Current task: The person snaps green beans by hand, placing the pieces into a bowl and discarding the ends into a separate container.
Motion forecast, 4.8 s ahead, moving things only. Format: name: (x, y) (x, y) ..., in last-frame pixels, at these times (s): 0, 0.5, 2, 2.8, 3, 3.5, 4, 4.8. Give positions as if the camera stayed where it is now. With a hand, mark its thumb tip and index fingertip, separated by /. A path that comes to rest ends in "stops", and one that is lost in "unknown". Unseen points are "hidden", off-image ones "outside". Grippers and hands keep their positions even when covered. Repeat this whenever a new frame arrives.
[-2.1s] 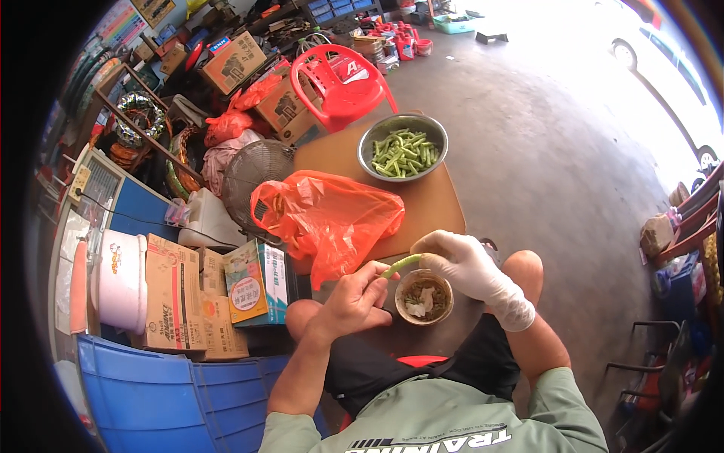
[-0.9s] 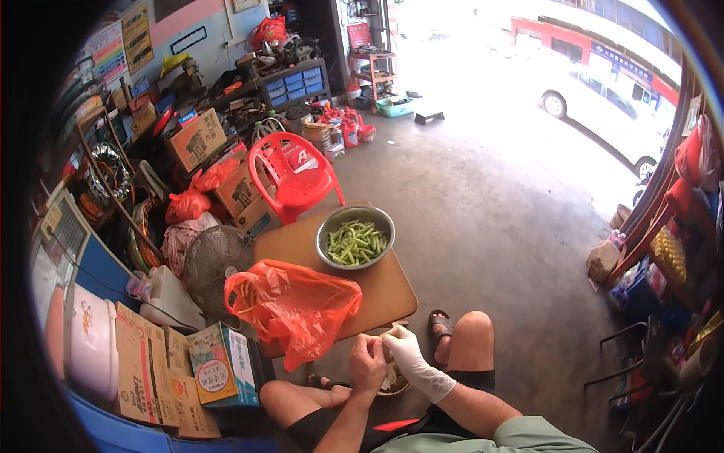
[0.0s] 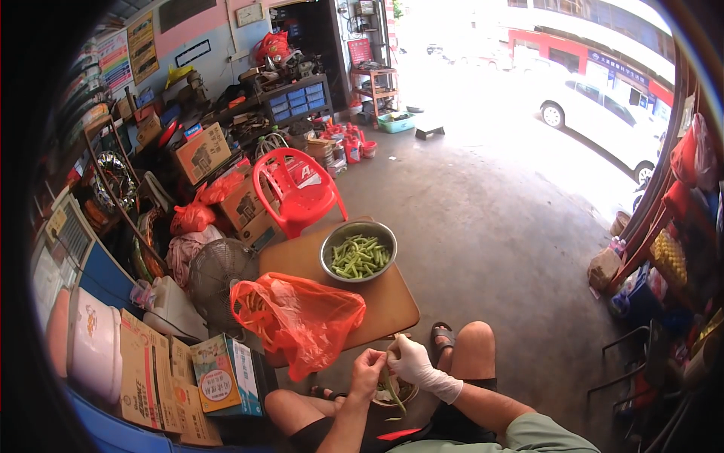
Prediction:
long green bean: (391, 387) (380, 384) (364, 386) (394, 360) (395, 365) (394, 363) (381, 365) (385, 376)
left hand: (385, 353)/(386, 356) (387, 359)/(388, 363) (341, 357)/(347, 357) (385, 363)/(387, 363) (389, 361)/(390, 361) (383, 370)/(384, 373) (373, 373)/(379, 383) (384, 378)/(381, 378)
right hand: (390, 352)/(395, 348) (394, 360)/(395, 353) (389, 367)/(391, 363) (410, 337)/(407, 334) (406, 363)/(404, 360) (415, 339)/(411, 340) (402, 343)/(398, 341) (393, 377)/(394, 379)

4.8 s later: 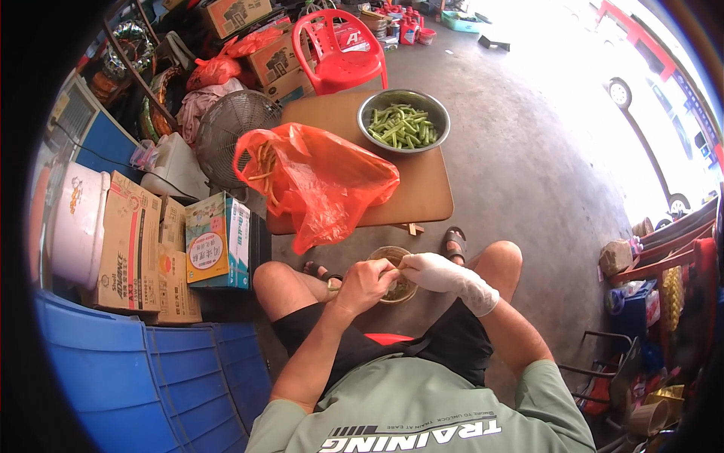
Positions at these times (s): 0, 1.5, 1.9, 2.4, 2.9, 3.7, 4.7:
long green bean: (397, 270) (388, 267) (382, 276) (382, 277) (384, 269) (378, 286) (381, 287)
left hand: (396, 272)/(392, 271) (377, 276)/(376, 278) (367, 284)/(371, 282) (380, 279)/(380, 276) (376, 277)/(380, 282) (377, 290)/(383, 303) (377, 279)/(383, 288)
right hand: (406, 273)/(404, 275) (403, 256)/(404, 256) (420, 233)/(416, 234) (392, 278)/(388, 275) (396, 258)/(392, 256) (390, 293)/(389, 290) (391, 272)/(386, 273)

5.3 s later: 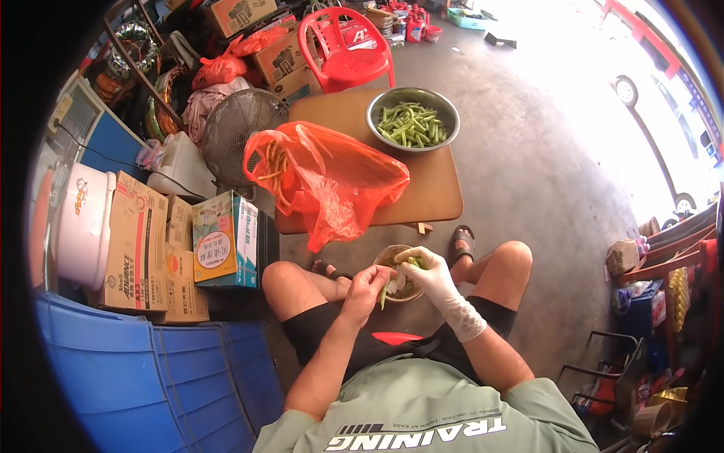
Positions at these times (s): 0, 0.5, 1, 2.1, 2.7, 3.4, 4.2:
long green bean: (384, 294) (391, 292) (364, 275) hidden (383, 277) (372, 273) hidden
left hand: (388, 270)/(396, 275) (388, 270)/(397, 273) (354, 256)/(362, 259) (391, 287)/(389, 288) (382, 262)/(386, 265) (364, 263)/(369, 264) (389, 281)/(392, 278)
right hand: (403, 265)/(401, 261) (398, 274)/(401, 267) (401, 281)/(405, 276) (397, 288)/(398, 285) (397, 273)/(400, 271) (401, 267)/(399, 261) (415, 105)/(416, 100)

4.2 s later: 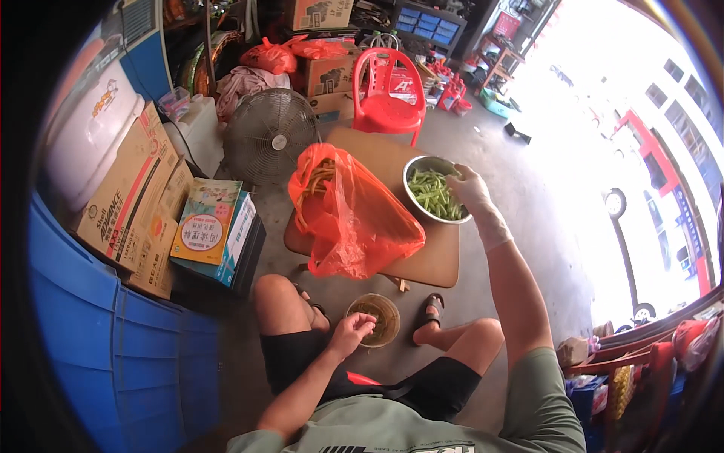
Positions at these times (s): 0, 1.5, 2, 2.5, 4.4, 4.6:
metal bowl of snapped beans: (439, 190) (423, 299) (389, 316) (390, 317) (421, 174) (424, 174)
left hand: (371, 324)/(374, 322) (369, 317)/(380, 303) (359, 346)/(360, 319) (360, 348)/(361, 323) (298, 218)/(283, 199) (302, 207)/(281, 182)
right hand: (450, 178)/(450, 173) (469, 312)/(467, 300) (440, 323)/(438, 313) (441, 323)/(437, 315) (420, 203)/(417, 201) (376, 228)/(371, 219)

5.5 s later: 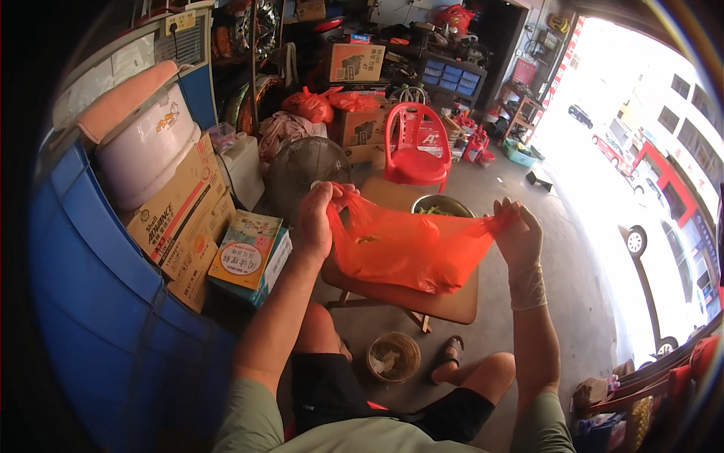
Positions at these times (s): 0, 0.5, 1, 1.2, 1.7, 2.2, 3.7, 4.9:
red plastic bag of beans: (409, 245) (410, 274) (404, 272) (397, 269) (389, 275) (410, 290) (412, 297) (403, 277)
left hand: (325, 184)/(336, 195) (410, 196)/(421, 193) (399, 251)/(394, 225) (374, 233)/(377, 231) (352, 232)/(361, 230) (368, 252)/(368, 250) (394, 268)/(385, 263) (341, 260)/(336, 265)
right hand: (520, 208)/(512, 201) (405, 220)/(405, 200) (411, 215)/(407, 210) (434, 213)/(430, 203) (419, 256)/(414, 245) (397, 278)/(394, 273) (394, 258)/(388, 264) (426, 242)/(419, 232)

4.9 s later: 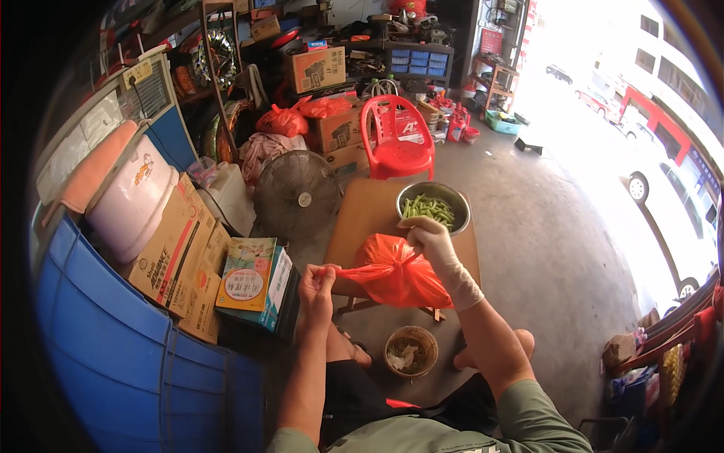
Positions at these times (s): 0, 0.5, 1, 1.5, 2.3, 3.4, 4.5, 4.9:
red plastic bag of beans: (398, 273) (408, 284) (407, 285) (395, 287) (393, 284) (391, 287) (398, 287) (402, 287)
left hand: (331, 269)/(328, 275) (387, 262)/(388, 253) (390, 269)/(391, 264) (389, 265)/(379, 276) (385, 277)/(384, 268) (375, 272)/(374, 270) (376, 282)/(370, 280) (387, 292)/(385, 274)
right hand: (413, 233)/(403, 225) (388, 239)/(383, 241) (404, 252)/(397, 234) (398, 253)/(396, 238) (392, 259)/(389, 258) (380, 278)/(381, 274) (411, 267)/(409, 266) (419, 271)/(417, 267)

